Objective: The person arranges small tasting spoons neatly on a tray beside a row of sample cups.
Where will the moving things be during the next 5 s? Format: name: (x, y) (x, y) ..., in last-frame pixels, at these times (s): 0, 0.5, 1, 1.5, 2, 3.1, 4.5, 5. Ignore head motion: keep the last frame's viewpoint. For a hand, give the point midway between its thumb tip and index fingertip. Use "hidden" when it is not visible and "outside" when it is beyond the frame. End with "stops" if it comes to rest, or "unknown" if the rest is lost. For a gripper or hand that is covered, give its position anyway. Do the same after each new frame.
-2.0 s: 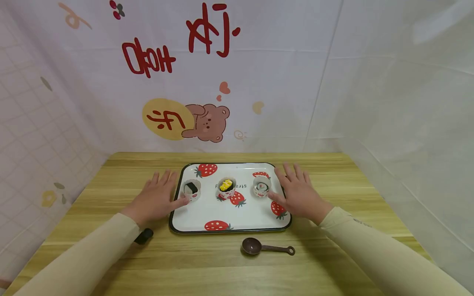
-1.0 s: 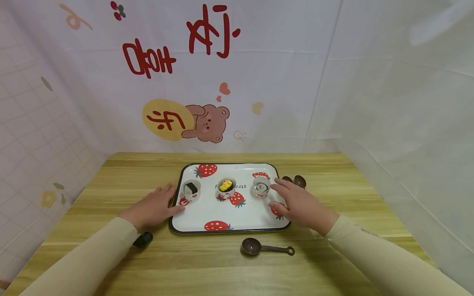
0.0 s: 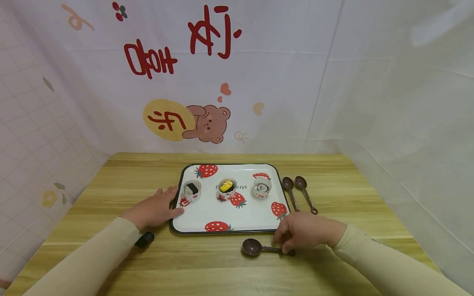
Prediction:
small brown spoon: (265, 248) (266, 249) (265, 249) (264, 248) (264, 249) (252, 229) (229, 203) (224, 194)
right hand: (280, 252) (281, 256) (280, 256) (279, 254) (279, 255) (268, 243) (239, 218) (230, 209)

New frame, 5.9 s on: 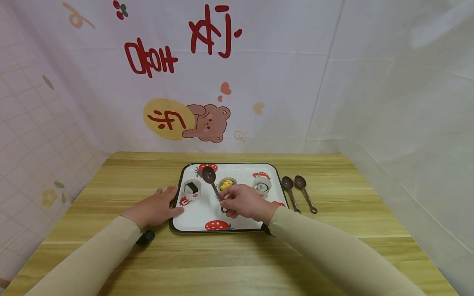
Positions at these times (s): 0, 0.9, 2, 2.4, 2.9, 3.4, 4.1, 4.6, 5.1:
small brown spoon: (216, 189) (210, 189) (211, 194) (210, 197) stops
right hand: (220, 205) (212, 205) (212, 211) (211, 212) (211, 212) (212, 213) (212, 213) (214, 210) (218, 206)

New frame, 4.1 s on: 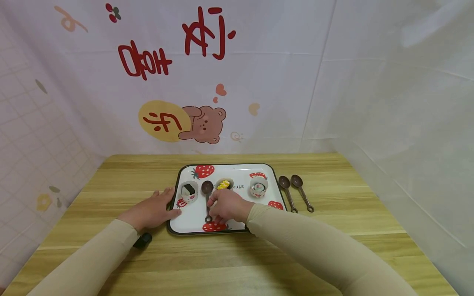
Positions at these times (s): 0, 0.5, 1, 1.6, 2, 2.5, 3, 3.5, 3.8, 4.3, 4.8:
right hand: (209, 214) (211, 211) (215, 207) (229, 200) (243, 192) (257, 188) (270, 186) (280, 186) (284, 186) (293, 187) (300, 191)

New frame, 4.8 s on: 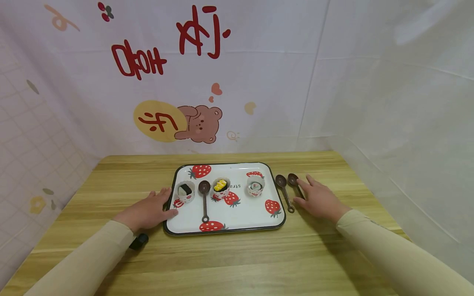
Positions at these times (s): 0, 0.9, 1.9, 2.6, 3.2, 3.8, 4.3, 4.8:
small brown spoon: (298, 189) (299, 190) (298, 191) (297, 191) (297, 190) (297, 186) (295, 182) (287, 178)
right hand: (297, 190) (302, 199) (304, 201) (303, 201) (303, 203) (303, 198) (300, 195) (293, 191)

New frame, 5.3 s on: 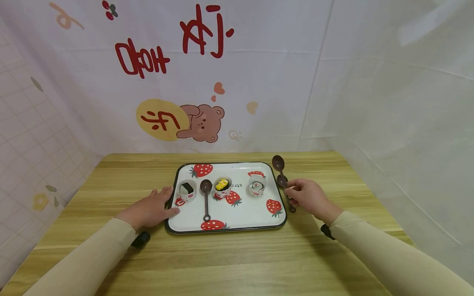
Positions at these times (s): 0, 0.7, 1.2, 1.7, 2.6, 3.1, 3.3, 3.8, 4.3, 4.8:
small brown spoon: (283, 176) (269, 177) (260, 179) (251, 182) (243, 187) (241, 188) (241, 189) (240, 190) (240, 192) (239, 194)
right hand: (286, 191) (273, 195) (263, 198) (254, 201) (245, 207) (243, 209) stops

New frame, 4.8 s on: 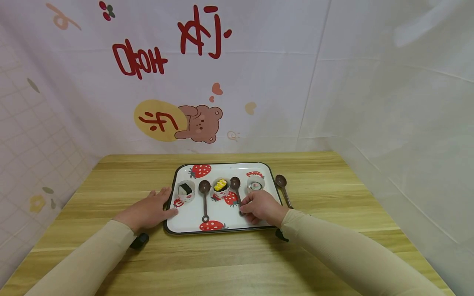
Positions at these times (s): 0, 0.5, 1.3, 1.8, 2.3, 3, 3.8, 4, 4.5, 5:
right hand: (240, 212) (240, 212) (241, 214) (241, 214) (241, 214) (242, 211) (249, 199) (254, 196) (263, 188) (269, 186)

